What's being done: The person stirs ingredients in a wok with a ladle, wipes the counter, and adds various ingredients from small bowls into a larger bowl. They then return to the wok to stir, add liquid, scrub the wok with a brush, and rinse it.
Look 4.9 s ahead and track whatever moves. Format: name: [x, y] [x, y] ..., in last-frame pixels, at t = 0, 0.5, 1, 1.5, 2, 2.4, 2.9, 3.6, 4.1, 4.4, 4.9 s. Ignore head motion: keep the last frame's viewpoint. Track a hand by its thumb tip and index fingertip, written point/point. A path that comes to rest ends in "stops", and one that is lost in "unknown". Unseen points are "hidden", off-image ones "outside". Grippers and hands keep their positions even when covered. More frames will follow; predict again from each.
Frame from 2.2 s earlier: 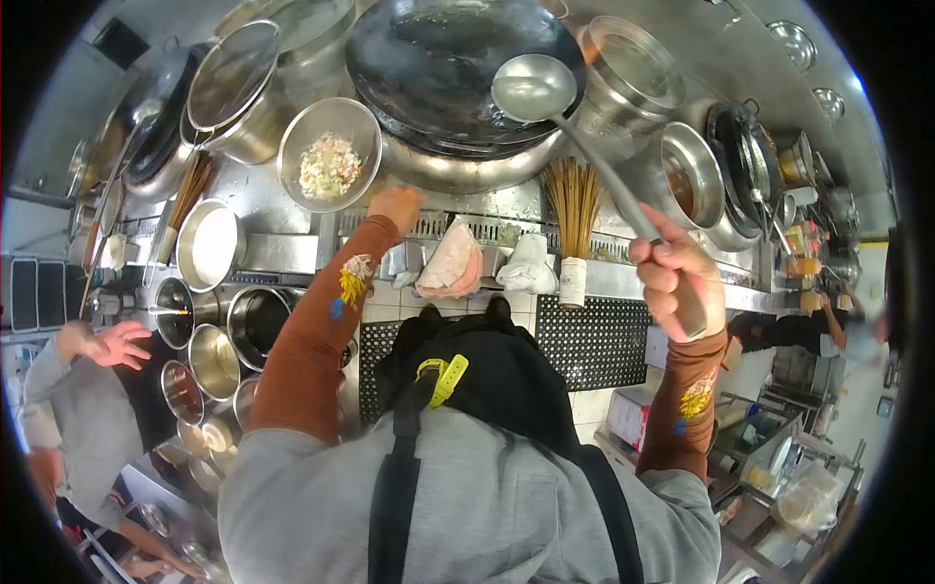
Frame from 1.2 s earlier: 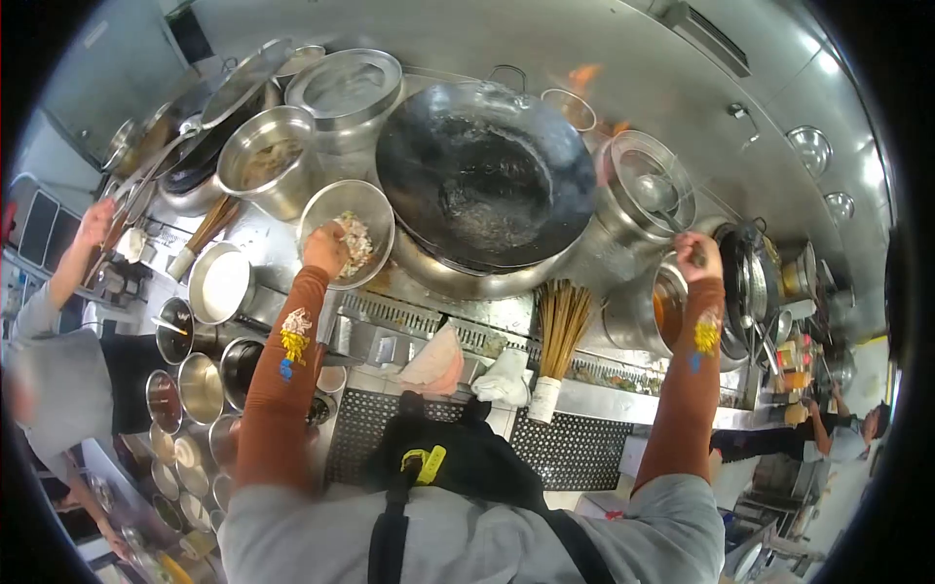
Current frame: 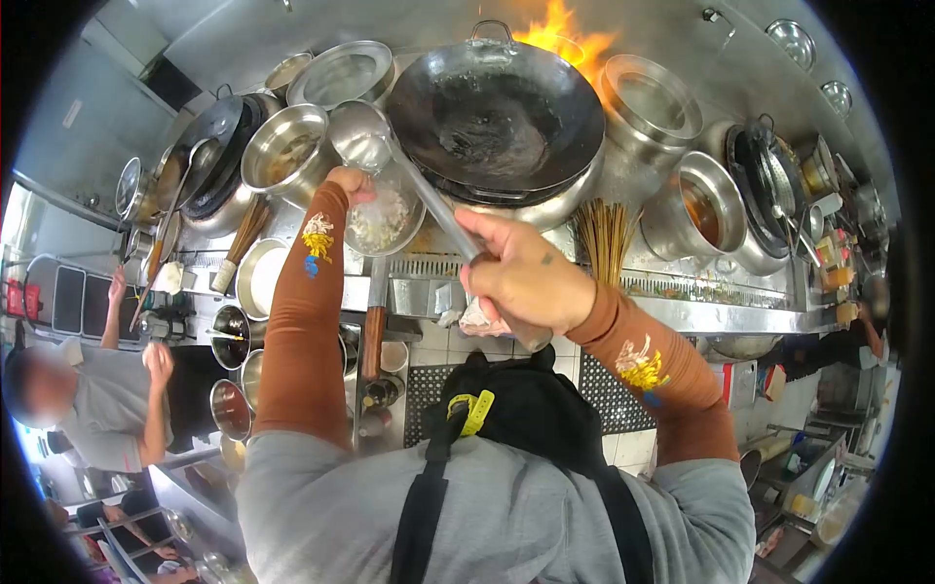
long steel ladle: [416, 182] [670, 102] [701, 123] [675, 137] [726, 240] [725, 232] stops
large black wok: [494, 120] [494, 120] [494, 120] [494, 120] [494, 120] [494, 120] [494, 120] [496, 115] [486, 112] [485, 110] [476, 108]
bamboo wok brush: [605, 245] [605, 245] [605, 245] [605, 245] [605, 245] [607, 261] [576, 119] [455, 98] [444, 127] [448, 111] [498, 141]
white cloth: [561, 304] [561, 304] [561, 304] [561, 304] [561, 304] [569, 315] [485, 263] [483, 198] [436, 182] [435, 179] [432, 175]
pink cloth: [479, 317] [479, 317] [479, 317] [501, 287] [502, 294] [494, 302] stops
left hand: [369, 178]/[370, 176] [456, 200]/[459, 182] [495, 323]/[489, 282] [508, 301]/[495, 282] [494, 320]/[493, 291] [568, 317]/[569, 290] [501, 291]/[501, 258] [489, 172]/[492, 178] [450, 180]/[451, 188] [449, 176]/[452, 188] [442, 172]/[443, 179]
right hand: [470, 285]/[455, 228] [682, 167]/[680, 143] [732, 139]/[723, 137] [692, 237]/[699, 197] [704, 287]/[715, 260] [609, 318]/[624, 289] [639, 128]/[629, 110] [495, 111]/[492, 96] [485, 154]/[483, 135] [476, 140]/[479, 127] [538, 168]/[529, 145]

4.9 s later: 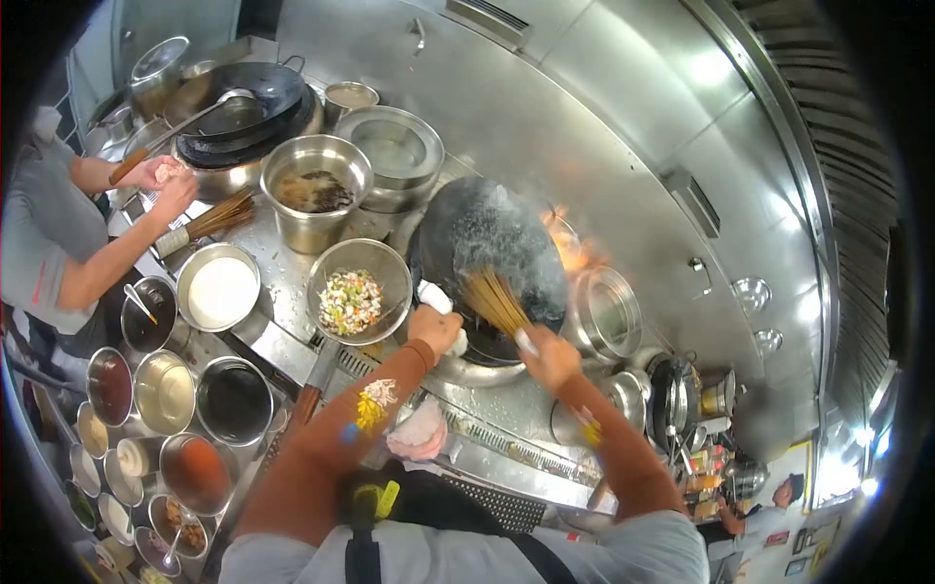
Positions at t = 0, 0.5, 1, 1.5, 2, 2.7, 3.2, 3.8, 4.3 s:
long steel ladle: [621, 445] [621, 445] [621, 445] [621, 445] [621, 445] [621, 445] [648, 389] [442, 167] [460, 172]
large black wok: [489, 263] [490, 268] [474, 258] [496, 266] [573, 296] [490, 276] [499, 276] stops
bamboo wok brush: [501, 310] [550, 284] [518, 349] [628, 360] [586, 348] [514, 439] stops
white cloth: [440, 310] [436, 308] [398, 299] [439, 257] [488, 387] [433, 322] [425, 393] [426, 426] [417, 422]
left hand: [454, 316]/[445, 318] [450, 313]/[447, 322] [431, 313]/[429, 315] [482, 297]/[466, 303] [518, 424]/[524, 366] [469, 333]/[467, 334] [448, 421]/[441, 387] [421, 456]/[422, 427] [351, 472]/[349, 460]
right hand: [525, 352]/[527, 330] [564, 311]/[566, 291] [550, 401]/[548, 375] [643, 397]/[643, 389] [577, 385]/[577, 384] [561, 468]/[579, 460] [608, 448]/[630, 428] [446, 216]/[445, 207] [496, 177]/[482, 177]

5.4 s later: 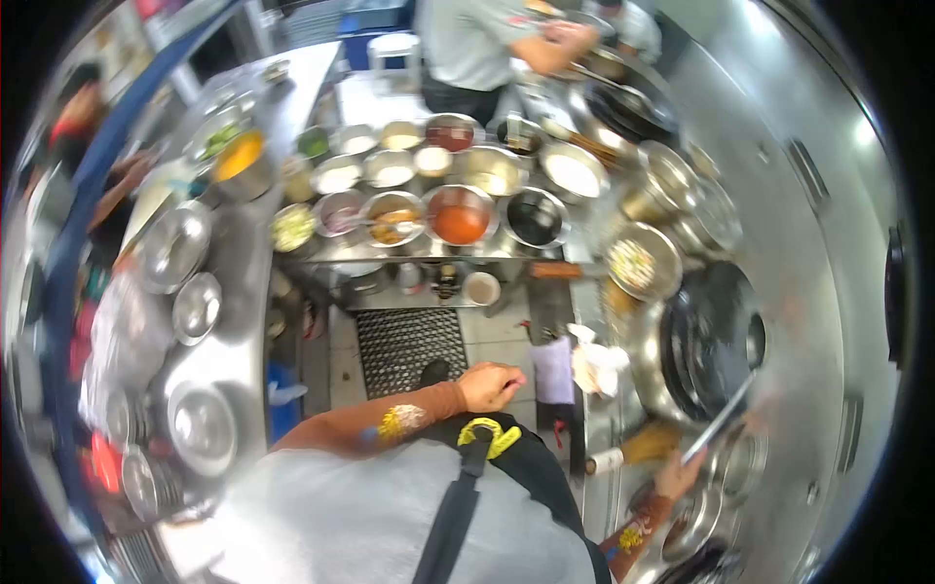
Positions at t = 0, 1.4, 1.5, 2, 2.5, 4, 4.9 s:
long steel ladle: [733, 401] [724, 344] [732, 353] [748, 389] [741, 404] [748, 416] [499, 217]
mesh strainer with wooden handle: [640, 263] [640, 263] [640, 263] [650, 253] [721, 278] [648, 245] [635, 266]
diced mixed ingredients: [631, 264] [631, 264] [631, 264] [641, 255] [715, 274] [708, 340] [708, 340]
left hand: [516, 388]/[521, 383] [551, 279]/[560, 260] [548, 286]/[555, 267] [586, 282]/[593, 280] [670, 294]/[676, 292] [574, 302]/[585, 290] [414, 224]/[417, 232]
right hand: [675, 453]/[702, 444] [702, 415]/[701, 390] [707, 423]/[707, 399] [718, 417]/[719, 408] [711, 417]/[714, 415] [704, 450]/[723, 441] [540, 296]/[539, 261]

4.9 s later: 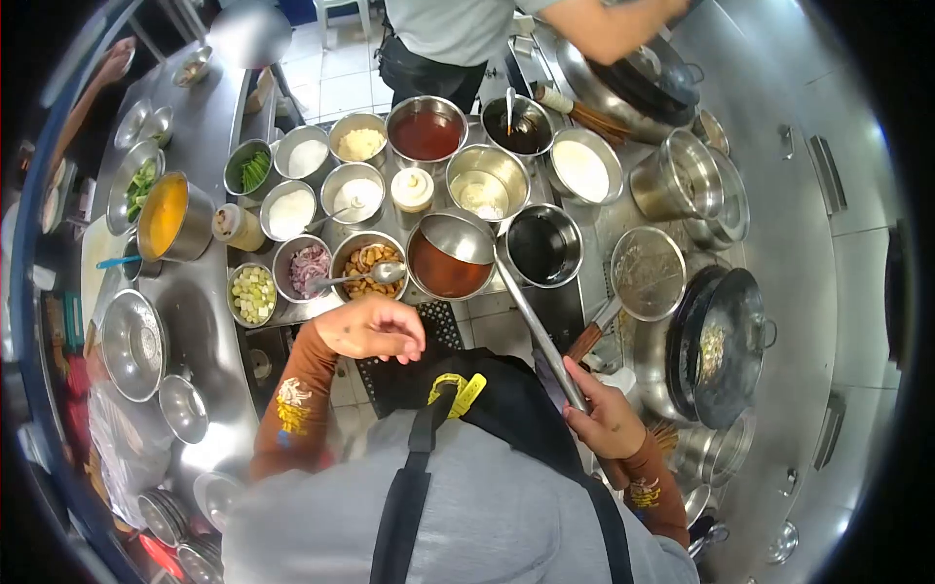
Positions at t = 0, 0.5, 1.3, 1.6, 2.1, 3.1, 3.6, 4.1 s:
long steel ladle: [519, 299] [529, 334] [726, 417] [738, 418] [467, 240] [441, 159] stops
small seasoning spoon: [336, 213] [336, 213] [336, 213] [336, 213] [336, 213] [345, 190] [339, 188] [326, 176]
left hand: [413, 346]/[419, 350] [426, 345]/[427, 346] [554, 442]/[551, 441] [505, 395]/[499, 395] [302, 236]/[290, 242] [329, 184]/[325, 193] [312, 177]/[312, 192] [284, 175]/[288, 190]
right hand: [570, 413]/[569, 362] [583, 438]/[569, 397] [697, 443]/[712, 425] [694, 460]/[712, 444] [548, 381]/[531, 317] [484, 264]/[490, 218] [480, 265]/[486, 222] [488, 269]/[489, 225]

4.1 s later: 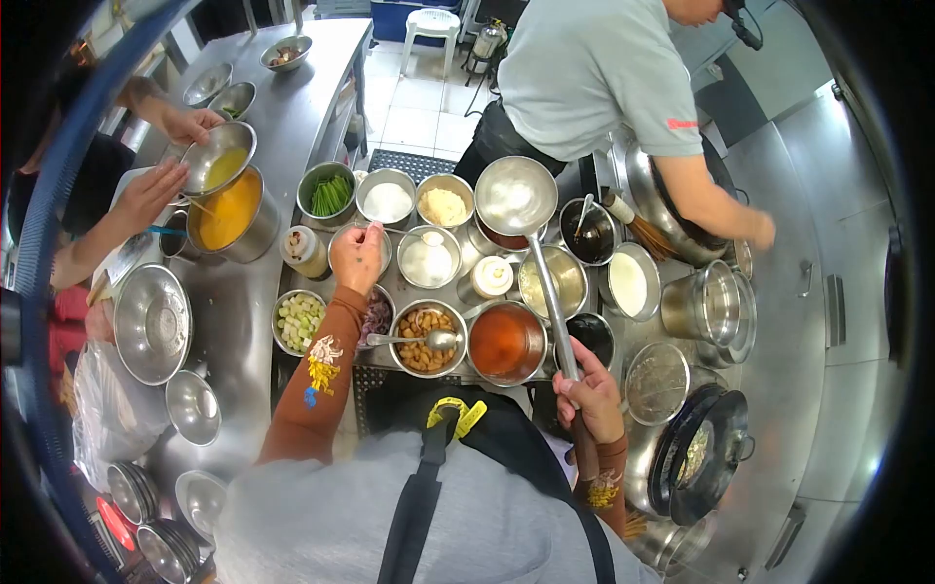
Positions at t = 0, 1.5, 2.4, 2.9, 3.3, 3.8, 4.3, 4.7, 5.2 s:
long steel ladle: [545, 280] [555, 279] [548, 273] [558, 279] [533, 273] [519, 260] [521, 257] [492, 262] [494, 286]
small seasoning spoon: [411, 234] [429, 193] [444, 199] [444, 198] [430, 180] [386, 198] [377, 194] [351, 203] [353, 263]
left hand: [378, 224]/[375, 238] [408, 177]/[402, 189] [434, 182]/[426, 192] [428, 183]/[421, 191] [406, 159]/[399, 167] [373, 189]/[369, 197] [352, 190]/[351, 200] [331, 213]/[330, 222] [335, 270]/[334, 274]
right hand: [563, 384]/[567, 341] [570, 381]/[574, 338] [567, 376]/[568, 332] [572, 383]/[577, 340] [557, 373]/[557, 326] [549, 362]/[551, 316] [554, 349]/[551, 306] [534, 352]/[524, 310] [538, 378]/[531, 329]

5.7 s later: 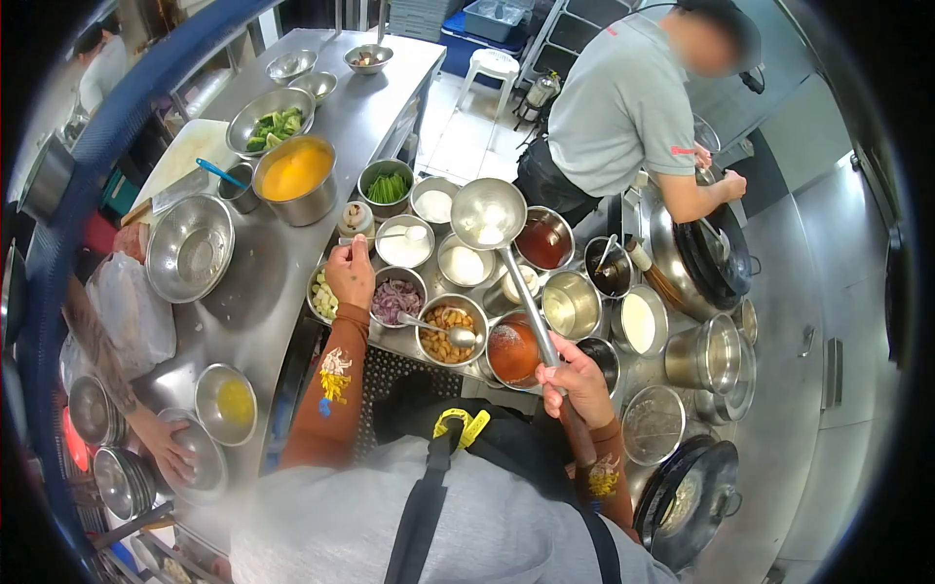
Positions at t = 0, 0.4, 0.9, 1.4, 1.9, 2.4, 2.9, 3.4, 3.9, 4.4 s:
long steel ladle: [522, 289] [518, 288] [724, 464] [675, 556] [673, 557] [679, 557] [677, 552] [687, 547] [690, 540] outside
mesh strainer with wooden handle: [652, 426] [652, 426] [652, 426] [652, 426] [652, 426] [666, 431] [682, 431] [661, 441] [661, 436] [680, 474]
left hand: [361, 237]/[363, 252] [380, 256]/[373, 259] [491, 326]/[487, 293] [594, 540]/[616, 530] [589, 479]/[597, 461] [607, 477]/[618, 464] [614, 477]/[633, 460] [590, 458]/[595, 454] [578, 441]/[587, 429] [621, 476]/[633, 462]
right hand: [549, 373]/[545, 333] [557, 369]/[545, 333] [674, 568]/[691, 521] [641, 568]/[655, 563] [643, 568]/[655, 563] [650, 568]/[661, 565] [646, 570]/[655, 563] [661, 554]/[670, 553] [655, 558]/[668, 551] outside

